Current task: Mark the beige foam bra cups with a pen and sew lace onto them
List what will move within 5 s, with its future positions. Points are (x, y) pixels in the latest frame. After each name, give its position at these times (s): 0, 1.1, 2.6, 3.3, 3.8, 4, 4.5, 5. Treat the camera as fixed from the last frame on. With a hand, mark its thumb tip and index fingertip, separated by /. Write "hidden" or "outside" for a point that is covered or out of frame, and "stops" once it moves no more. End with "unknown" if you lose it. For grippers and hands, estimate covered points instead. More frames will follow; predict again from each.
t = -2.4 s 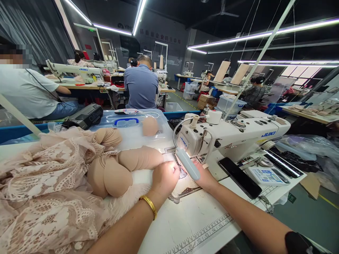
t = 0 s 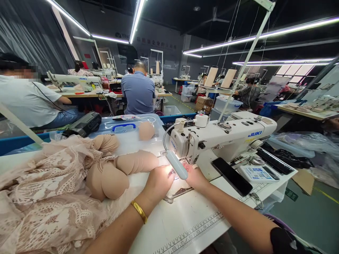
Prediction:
pale pink lace piece: hidden (139, 230) (160, 229) (167, 234) (172, 250) (173, 230) (148, 181) (149, 182)
beige foam bra cup: hidden hidden (128, 168) (151, 210) (163, 236) (171, 215) (156, 178) hidden
left hand: (171, 174)/(172, 180) (124, 248)/(133, 233) (134, 174)/(131, 161) (145, 205)/(137, 205) (171, 221)/(169, 204) (152, 205)/(153, 209) (161, 191)/(164, 199) (172, 187)/(173, 193)
right hand: (177, 170)/(179, 171) (153, 211)/(152, 206) (168, 198)/(168, 192) (173, 189)/(167, 187) (177, 205)/(172, 194) (191, 210)/(184, 201) (179, 185)/(179, 192) (188, 182)/(181, 186)

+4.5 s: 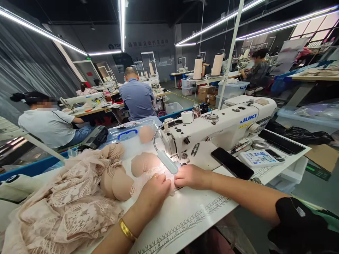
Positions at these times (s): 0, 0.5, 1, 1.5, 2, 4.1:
pale pink lace piece: (149, 179) (151, 181) (150, 180) (149, 178) (146, 176) (168, 224)
beige foam bra cup: (157, 176) hidden hidden hidden hidden (176, 221)
left hand: (162, 187)/(166, 193) (171, 182)/(173, 187) (174, 180)/(175, 187) (174, 178)/(176, 180) (169, 174)/(170, 180) (163, 227)/(160, 202)
right hand: (178, 179)/(180, 186) (186, 175)/(181, 180) (186, 174)/(182, 179) (188, 174)/(183, 179) (188, 174)/(180, 177) (189, 207)/(178, 188)

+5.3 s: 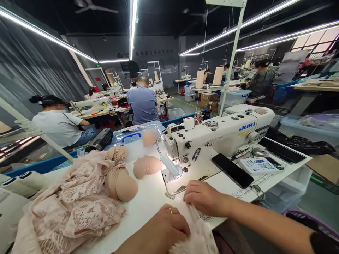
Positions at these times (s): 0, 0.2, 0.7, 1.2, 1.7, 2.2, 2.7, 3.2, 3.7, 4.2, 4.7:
pale pink lace piece: (195, 229) (187, 212) (191, 202) (193, 200) (193, 199) (192, 198) (186, 192) (183, 188) (181, 186) (179, 179) (175, 181)
beige foam bra cup: (183, 215) (183, 202) (185, 194) (186, 190) (187, 190) (186, 189) (182, 187) (181, 185) (179, 183) (178, 178) (175, 181)
right hand: (187, 200)/(183, 203) (179, 180)/(183, 185) (185, 178)/(184, 183) (187, 175)/(184, 180) (188, 174)/(183, 178) (188, 174)/(183, 177) (188, 175)/(183, 178) (190, 178)/(191, 184) (191, 177)/(192, 183) (188, 169)/(185, 175) (182, 182)/(178, 178)

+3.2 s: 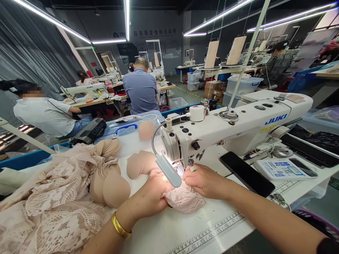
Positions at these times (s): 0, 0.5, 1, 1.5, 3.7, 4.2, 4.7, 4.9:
pale pink lace piece: (185, 196) (182, 192) (180, 184) (175, 186) (179, 185) (176, 183) stops
beige foam bra cup: (182, 191) (180, 189) (179, 182) (175, 186) (179, 186) (176, 184) stops
left hand: (171, 193)/(171, 200) (162, 196)/(165, 197) (166, 188)/(172, 190) (169, 189)/(172, 184) unknown
right hand: (194, 181)/(195, 190) (195, 181)/(195, 188) (191, 170)/(188, 177) (184, 189)/(178, 183) (189, 172)/(186, 179) (190, 171)/(186, 174) stops

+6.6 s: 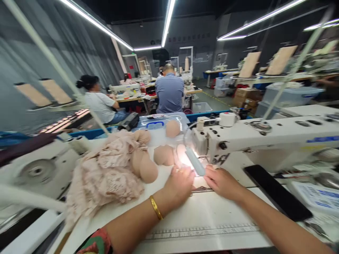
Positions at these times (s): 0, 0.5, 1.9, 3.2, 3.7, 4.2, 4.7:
pale pink lace piece: hidden (115, 193) (186, 216) (186, 222) (184, 227) (184, 210) (174, 177)
beige foam bra cup: hidden hidden hidden (178, 196) (178, 205) (182, 202) (178, 179)
left hand: (195, 185)/(193, 182) (115, 192)/(124, 190) (178, 205)/(170, 203) (173, 187)/(167, 190) (181, 205)/(184, 180) (181, 193)/(170, 191) (175, 191)/(184, 195)
right hand: (207, 176)/(206, 181) (199, 187)/(201, 191) (194, 199)/(197, 199) (197, 183)/(193, 178) (190, 206)/(186, 197) (196, 190)/(186, 188) (193, 189)/(193, 194)

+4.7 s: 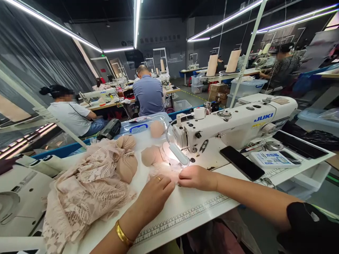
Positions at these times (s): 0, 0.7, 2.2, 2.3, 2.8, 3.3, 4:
pale pink lace piece: (163, 175) (160, 170) (161, 164) (161, 164) (161, 163) (162, 165) (166, 199)
beige foam bra cup: (167, 175) hidden hidden hidden hidden (179, 173) (174, 194)
left hand: (166, 187)/(174, 188) (179, 173)/(180, 176) (180, 166)/(182, 170) (180, 166)/(182, 170) (180, 166)/(181, 170) (174, 163)/(177, 167) (164, 219)/(183, 217)
right hand: (181, 181)/(182, 185) (190, 170)/(187, 176) (193, 165)/(190, 169) (193, 165)/(191, 169) (194, 166)/(193, 170) (191, 165)/(193, 170) (180, 193)/(180, 176)

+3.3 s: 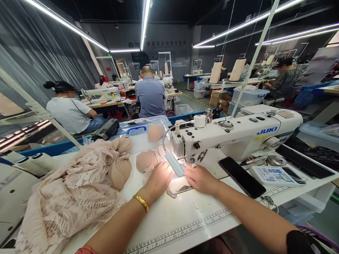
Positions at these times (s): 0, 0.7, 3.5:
pale pink lace piece: (156, 174) (156, 220) (123, 206)
beige foam bra cup: (174, 183) (166, 211) hidden
left hand: (170, 172)/(172, 177) (153, 242)/(174, 239) (177, 187)/(179, 194)
right hand: (188, 176)/(189, 182) (172, 213)/(175, 189) (183, 206)/(183, 205)

